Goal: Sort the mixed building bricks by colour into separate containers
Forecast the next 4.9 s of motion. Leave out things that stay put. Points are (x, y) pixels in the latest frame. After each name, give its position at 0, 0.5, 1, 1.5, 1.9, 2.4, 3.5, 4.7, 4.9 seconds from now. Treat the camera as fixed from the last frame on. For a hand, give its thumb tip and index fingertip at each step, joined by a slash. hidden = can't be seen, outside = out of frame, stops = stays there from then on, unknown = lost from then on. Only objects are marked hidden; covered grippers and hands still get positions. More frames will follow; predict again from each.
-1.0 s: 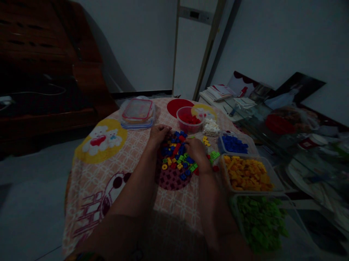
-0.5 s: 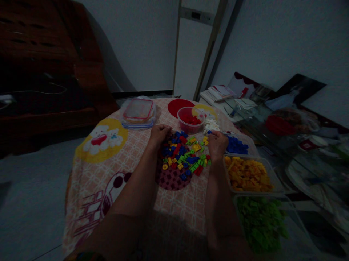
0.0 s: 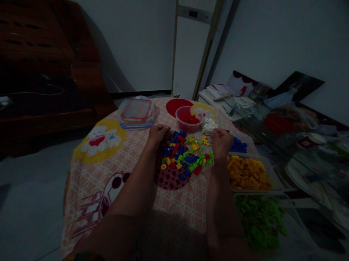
right hand: (215, 132)/(211, 130) (180, 150)/(180, 150) (186, 142)/(184, 138) (231, 137)/(241, 132) (203, 134)/(202, 134) (187, 152)/(179, 150) unknown

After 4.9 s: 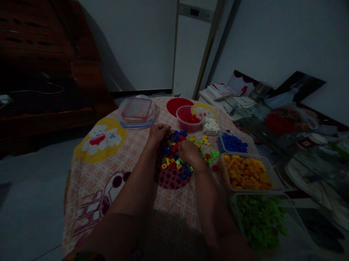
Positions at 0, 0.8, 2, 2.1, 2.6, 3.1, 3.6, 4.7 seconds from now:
right hand: (178, 152)/(178, 151) (206, 135)/(202, 133) (187, 161)/(187, 157) (189, 156)/(188, 153) (199, 147)/(195, 149) (188, 146)/(189, 146) (230, 134)/(236, 129) (198, 147)/(197, 147)

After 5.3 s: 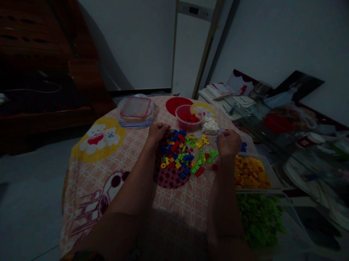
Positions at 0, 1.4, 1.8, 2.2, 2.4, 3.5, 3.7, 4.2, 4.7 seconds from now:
right hand: (223, 135)/(221, 134) (175, 153)/(175, 155) (177, 154)/(176, 155) (177, 154)/(177, 155) (177, 156)/(176, 158) (197, 143)/(196, 145) (196, 155)/(196, 153) (194, 141)/(193, 139) (231, 132)/(233, 128)

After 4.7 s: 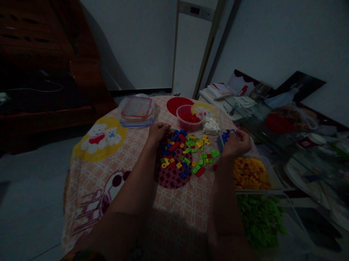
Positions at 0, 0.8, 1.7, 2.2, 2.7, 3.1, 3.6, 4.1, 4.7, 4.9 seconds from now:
right hand: (232, 132)/(234, 129) (185, 162)/(184, 160) (166, 159)/(165, 160) (186, 141)/(183, 142) (191, 152)/(188, 152) (190, 151)/(187, 152) (228, 131)/(230, 126) (215, 130)/(211, 130) (200, 133)/(197, 133) (189, 140)/(184, 139)

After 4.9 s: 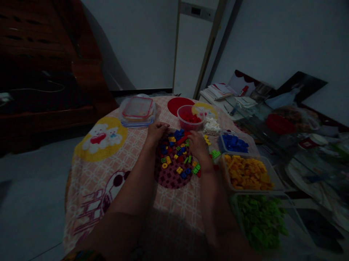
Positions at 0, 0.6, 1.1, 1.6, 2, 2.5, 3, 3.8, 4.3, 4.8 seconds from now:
right hand: (190, 140)/(185, 140) (189, 138)/(185, 138) (194, 130)/(194, 121) (186, 142)/(179, 135) (186, 145)/(180, 142) (185, 139)/(184, 138) (200, 127)/(203, 119) (198, 147)/(195, 149) (196, 145)/(196, 145) (193, 137)/(193, 140)

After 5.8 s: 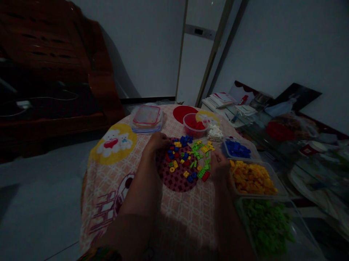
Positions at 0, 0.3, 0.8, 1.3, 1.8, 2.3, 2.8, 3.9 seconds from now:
left hand: (171, 143)/(168, 143) (175, 151)/(175, 146) (178, 147)/(180, 142) (179, 134)/(181, 133) (188, 118)/(190, 113) (177, 148)/(178, 147) (177, 160)/(178, 152) (189, 121)/(190, 111)

